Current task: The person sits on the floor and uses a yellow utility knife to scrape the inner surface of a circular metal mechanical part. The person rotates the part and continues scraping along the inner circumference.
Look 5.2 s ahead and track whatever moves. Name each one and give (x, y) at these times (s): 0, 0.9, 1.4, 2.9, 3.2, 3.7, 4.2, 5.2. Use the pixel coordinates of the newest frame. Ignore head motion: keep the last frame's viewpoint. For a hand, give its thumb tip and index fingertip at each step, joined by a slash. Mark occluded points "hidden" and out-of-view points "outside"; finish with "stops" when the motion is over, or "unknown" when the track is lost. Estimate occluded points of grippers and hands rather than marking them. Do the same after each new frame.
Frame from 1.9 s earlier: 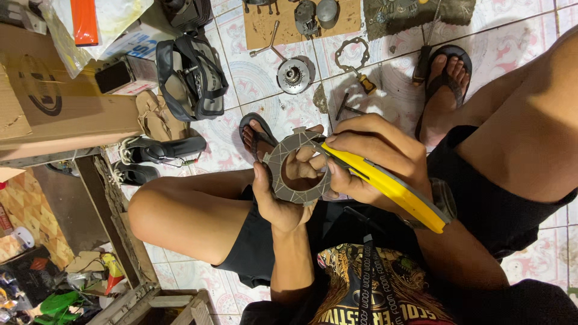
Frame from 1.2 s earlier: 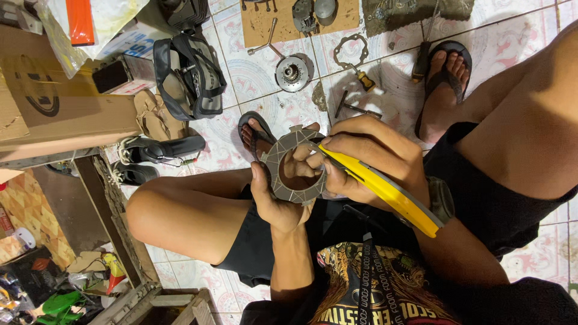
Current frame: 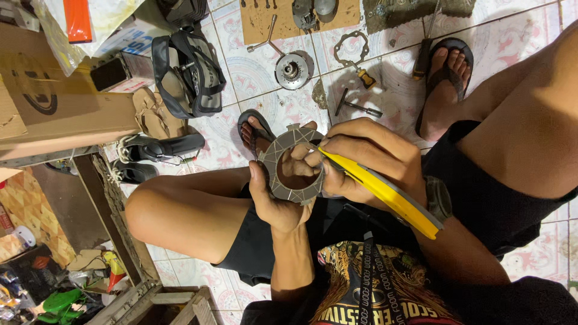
left hand: (253, 169)/(259, 119) (255, 169)/(253, 119) (256, 170)/(273, 134) (257, 170)/(295, 152) (257, 171)/(285, 140) (256, 171)/(272, 128) (257, 170)/(265, 122) (257, 170)/(298, 131)

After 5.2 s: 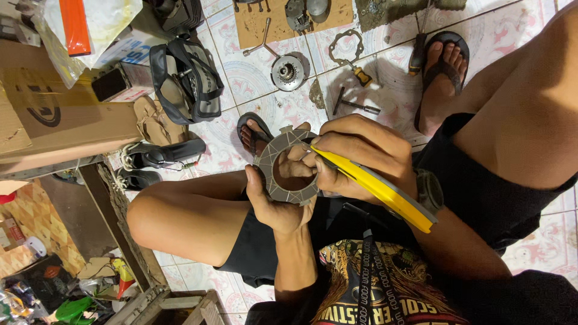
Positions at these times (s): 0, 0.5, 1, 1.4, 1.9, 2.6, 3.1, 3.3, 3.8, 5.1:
yellow utility knife: (373, 184) (375, 185) (395, 211) (361, 213) (411, 176) (389, 164) (380, 170) (379, 170) (375, 176) (376, 178)
left hand: (249, 174)/(288, 134) (248, 176)/(256, 124) (245, 175)/(252, 128) (244, 175)/(255, 128) (249, 172)/(300, 134) (249, 175)/(250, 128) stops
right hand: (319, 163)/(315, 149) (321, 165)/(317, 149) (340, 165)/(328, 148) (315, 168)/(316, 158) (335, 162)/(349, 144) (325, 162)/(333, 139) (320, 164)/(327, 140) (318, 164)/(327, 143) (318, 167)/(324, 147) (321, 162)/(326, 145)

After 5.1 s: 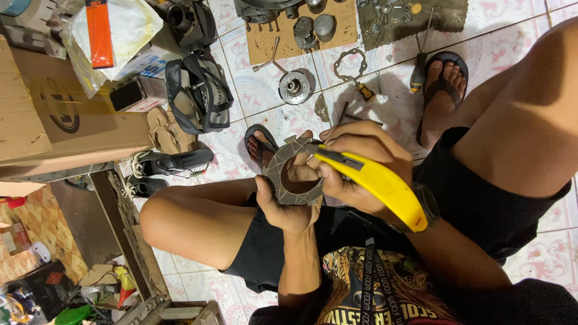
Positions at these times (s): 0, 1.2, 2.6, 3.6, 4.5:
left hand: (259, 183)/(260, 135) (255, 180)/(257, 137) (251, 181)/(255, 137) (247, 181)/(277, 146) (253, 182)/(298, 153)
right hand: (324, 164)/(329, 149) (320, 174)/(331, 162) (317, 176)/(318, 158) (317, 174)/(321, 162) (319, 173)/(323, 163)

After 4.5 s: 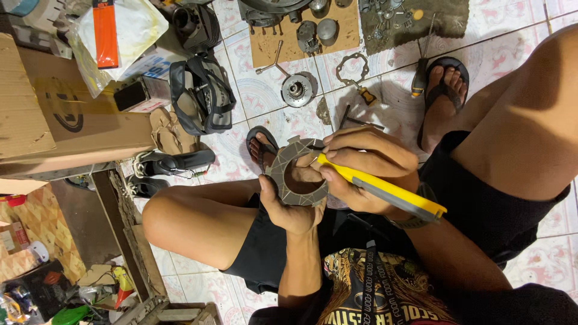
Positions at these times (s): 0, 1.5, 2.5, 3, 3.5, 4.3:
yellow utility knife: (382, 187) (382, 190) (382, 191) (384, 191) (416, 172) (356, 138)
left hand: (257, 182)/(301, 154) (253, 185)/(306, 160) (250, 185)/(299, 161) (243, 182)/(293, 157) (245, 174)/(294, 162) (258, 172)/(307, 152)
right hand: (324, 173)/(328, 163) (323, 174)/(328, 164) (324, 179)/(327, 169) (326, 178)/(329, 170) (356, 161)/(357, 137) (312, 143)/(335, 113)

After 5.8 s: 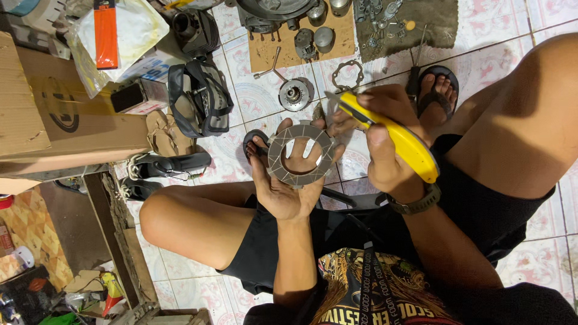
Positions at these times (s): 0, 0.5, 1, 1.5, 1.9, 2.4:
gray grooved clutch plate ring: (301, 156) (289, 138) (266, 92) (254, 66) (253, 50) (253, 51)
yellow utility knife: (393, 134) (406, 99) (335, 106) (371, 15) outside outside
left hand: (253, 163)/(287, 122) (246, 148)/(284, 102) (217, 81)/(270, 48) (197, 57)/(262, 20) (203, 49)/(256, 16) (194, 49)/outside
right hand: (376, 127)/(365, 104) (350, 102)/(359, 74) (290, 77)/(313, 48) outside outside outside

